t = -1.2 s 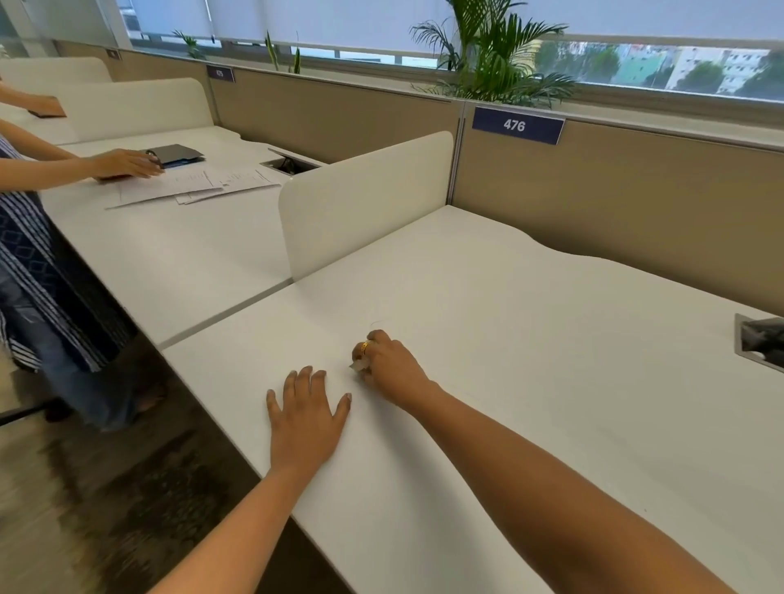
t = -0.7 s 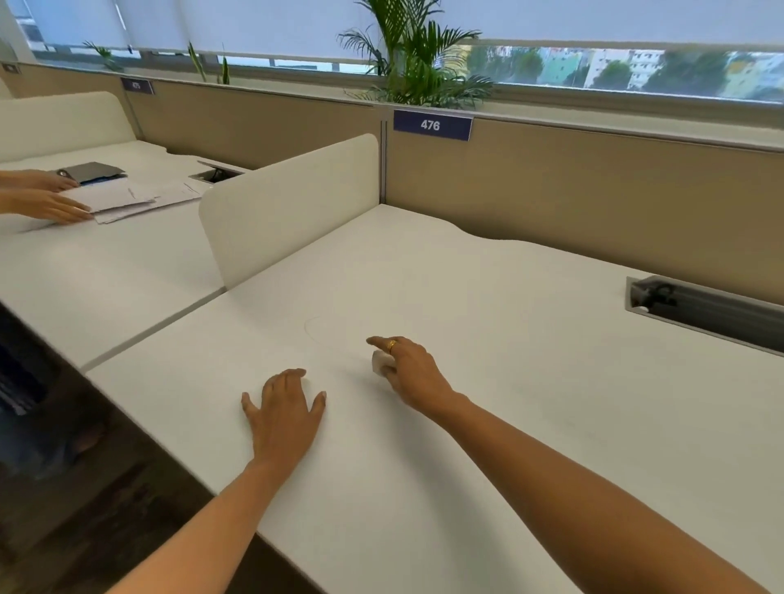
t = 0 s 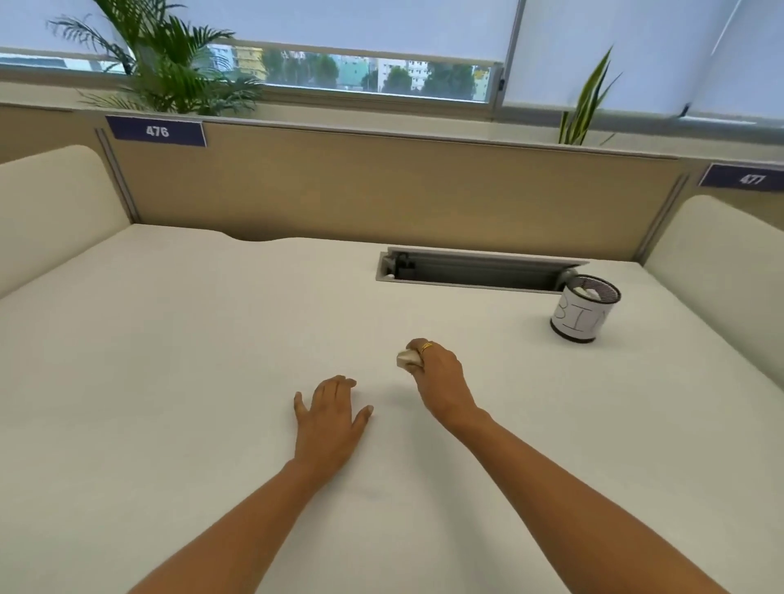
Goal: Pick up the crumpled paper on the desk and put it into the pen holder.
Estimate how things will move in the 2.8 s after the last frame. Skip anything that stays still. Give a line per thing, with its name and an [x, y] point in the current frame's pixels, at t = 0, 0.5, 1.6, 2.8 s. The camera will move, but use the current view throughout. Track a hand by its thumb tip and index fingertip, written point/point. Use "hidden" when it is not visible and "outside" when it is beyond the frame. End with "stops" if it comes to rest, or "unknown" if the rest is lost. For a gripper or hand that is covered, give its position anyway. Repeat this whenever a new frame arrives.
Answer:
crumpled white paper: [409, 359] [564, 297] [580, 291] [578, 292]
left hand: [366, 401]/[351, 378] [452, 375]/[432, 354] [454, 366]/[438, 348] [455, 365]/[438, 347]
right hand: [411, 364]/[410, 367] [560, 301]/[573, 289] [595, 283]/[594, 283] [597, 284]/[591, 284]

